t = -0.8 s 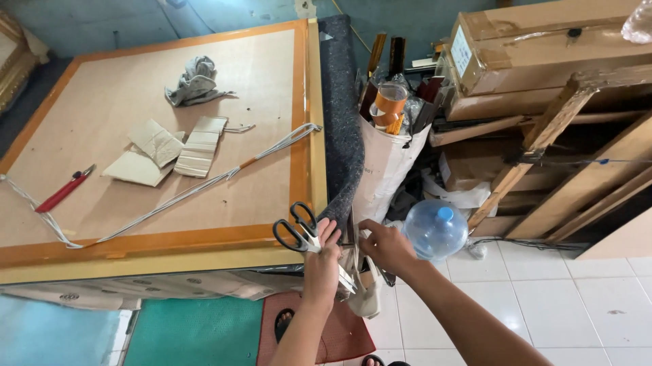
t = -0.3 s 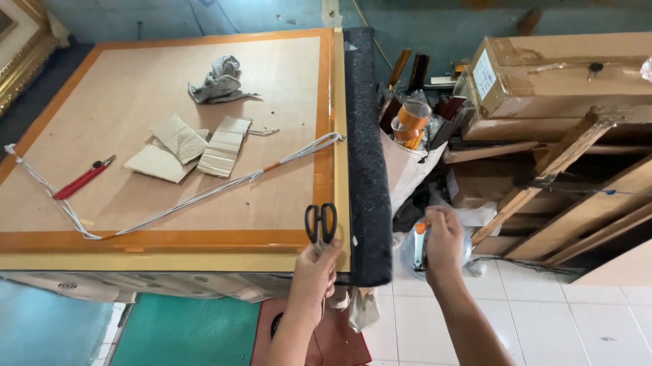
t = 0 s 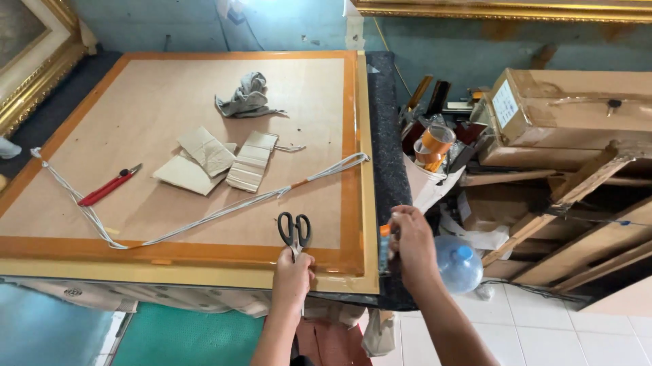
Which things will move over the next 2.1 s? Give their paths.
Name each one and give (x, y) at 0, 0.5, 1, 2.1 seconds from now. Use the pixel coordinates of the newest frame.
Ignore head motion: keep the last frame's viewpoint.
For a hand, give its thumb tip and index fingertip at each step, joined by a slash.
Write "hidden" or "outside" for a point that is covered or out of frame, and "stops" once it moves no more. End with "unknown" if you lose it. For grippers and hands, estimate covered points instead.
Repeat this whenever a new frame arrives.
black-handled scissors: (295, 242) (248, 204) (245, 202) hidden
metal stapler with orange tip: (387, 248) (271, 202) (267, 205) hidden
bunch of cardboard pieces: (215, 161) (215, 161) (215, 161) (194, 160)
left hand: (305, 260)/(306, 256) (224, 213)/(234, 200) (239, 175)/(228, 171) (154, 144)/(170, 149)
right hand: (396, 218)/(391, 214) (280, 173)/(279, 173) (267, 167)/(270, 164) (172, 160)/(199, 171)

